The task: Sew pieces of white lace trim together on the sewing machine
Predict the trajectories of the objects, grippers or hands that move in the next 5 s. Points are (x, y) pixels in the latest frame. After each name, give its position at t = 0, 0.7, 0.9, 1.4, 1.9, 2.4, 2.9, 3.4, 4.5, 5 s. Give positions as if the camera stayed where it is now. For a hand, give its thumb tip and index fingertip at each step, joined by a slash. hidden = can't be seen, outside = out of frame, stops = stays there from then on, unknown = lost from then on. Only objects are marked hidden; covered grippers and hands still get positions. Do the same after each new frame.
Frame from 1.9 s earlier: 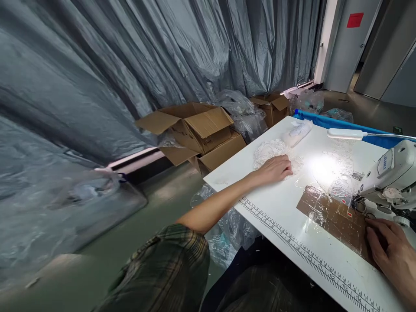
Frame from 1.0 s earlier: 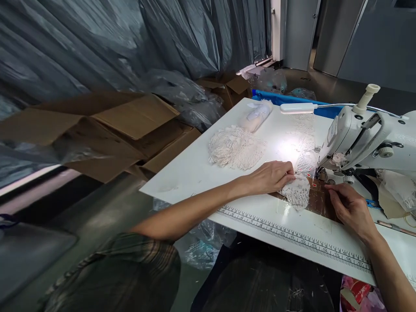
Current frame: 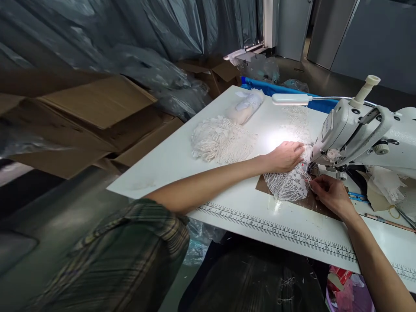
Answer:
white lace piece: (289, 182) (295, 185) (286, 178) (290, 185) (291, 185) (291, 186) (291, 186) (290, 184) (290, 173) (291, 172)
left hand: (301, 157)/(302, 155) (302, 188)/(305, 180) (304, 184)/(308, 183) (301, 185)/(299, 188) (303, 185)/(297, 189) (301, 186)/(301, 188) (303, 184)/(300, 183) (301, 182)/(299, 180) (301, 177)/(306, 175) (301, 177)/(307, 175)
right hand: (309, 180)/(310, 185) (309, 183)/(308, 182) (306, 186)/(302, 185) (315, 183)/(308, 179) (310, 186)/(302, 178) (317, 191)/(303, 185) (313, 193)/(301, 188) (312, 194)/(301, 188) (311, 191)/(301, 181) (312, 190)/(301, 182)

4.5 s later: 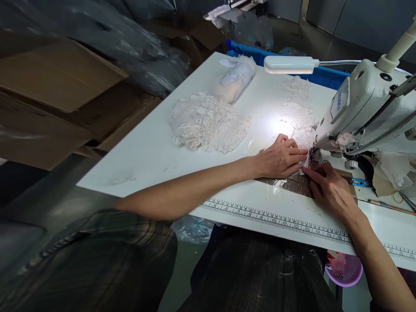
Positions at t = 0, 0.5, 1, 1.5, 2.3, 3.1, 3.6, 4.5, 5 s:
white lace piece: (290, 159) (291, 158) (292, 156) (292, 156) (296, 157) (297, 151) (294, 146) (294, 142) (295, 137)
left hand: (302, 164)/(308, 161) (302, 164)/(309, 161) (304, 163)/(308, 164) (305, 160)/(309, 161) (302, 152)/(303, 156) (303, 165)/(304, 166) (303, 166)/(302, 167) (302, 168)/(304, 157) (304, 167)/(308, 154)
right hand: (313, 178)/(302, 168) (314, 178)/(302, 169) (315, 176)/(302, 169) (314, 176)/(304, 165) (327, 168)/(323, 168) (320, 170)/(313, 160) (315, 175)/(306, 163) (330, 158)/(322, 168) (332, 173)/(327, 169)

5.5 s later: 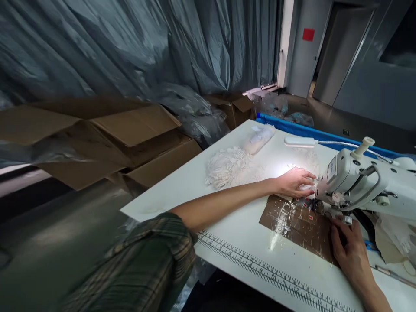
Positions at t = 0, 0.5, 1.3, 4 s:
left hand: (311, 192)/(313, 188) (309, 181)/(311, 169) (252, 180)/(248, 184) (306, 198)/(301, 195)
right hand: (332, 227)/(328, 223) (328, 229)/(325, 219) (326, 234)/(323, 223) unknown

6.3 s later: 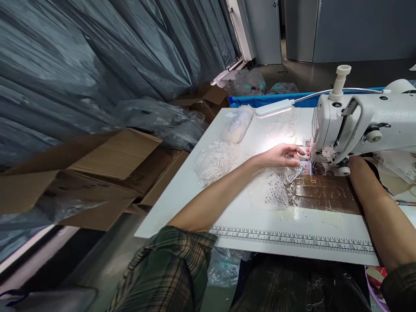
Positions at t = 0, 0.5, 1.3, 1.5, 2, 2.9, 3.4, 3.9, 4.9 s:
left hand: (301, 166)/(304, 158) (299, 164)/(302, 160) (296, 162)/(288, 167) (296, 163)/(287, 168) (301, 166)/(304, 154) (300, 166)/(307, 152) (297, 159)/(304, 148) (297, 169)/(294, 173) (244, 188)/(254, 188)

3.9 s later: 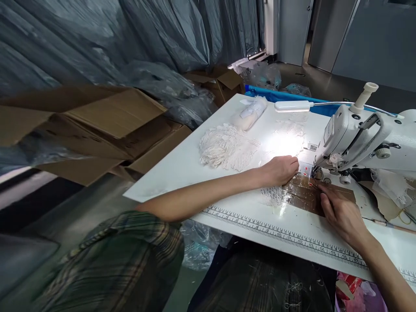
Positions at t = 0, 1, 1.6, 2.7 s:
white lace piece: (287, 146) (287, 146) (287, 146) (287, 173)
white lace piece: (278, 188) (282, 178) (276, 222) (275, 215)
white lace piece: hidden (254, 171) (241, 166) (241, 166)
blue thread snips: hidden (302, 182) (322, 209) hidden
left hand: (298, 170)/(293, 174) (245, 176)/(253, 178) (294, 212)/(291, 202) (293, 168)/(291, 172)
right hand: (322, 194)/(316, 184) (302, 186)/(300, 183) (311, 205)/(308, 209) (334, 187)/(339, 195)

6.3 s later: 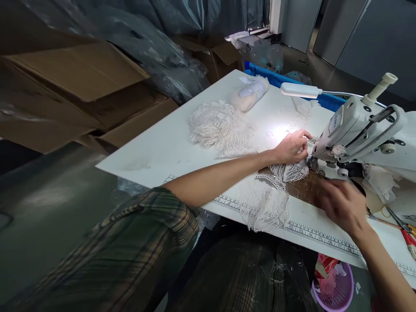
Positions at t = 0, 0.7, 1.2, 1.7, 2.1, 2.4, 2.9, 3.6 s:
white lace piece: (292, 167) (298, 161) (293, 153) (287, 153) (292, 150) (293, 143) (300, 144) (300, 144)
white lace piece: (266, 203) (266, 203) (266, 203) (266, 203) (266, 203) (266, 203) (266, 203) (292, 175)
left hand: (304, 149)/(302, 153) (305, 163)/(302, 164) (305, 166)/(311, 165) (304, 168)/(301, 173) (303, 169)/(302, 174) (300, 157)/(301, 159) (296, 160)/(296, 157) (305, 173)/(300, 170)
right hand: (316, 190)/(309, 180) (313, 185)/(303, 174) (312, 182)/(306, 170) (315, 186)/(308, 173) (315, 190)/(310, 178) (316, 189)/(310, 179) (316, 188)/(310, 179) (328, 185)/(323, 178)

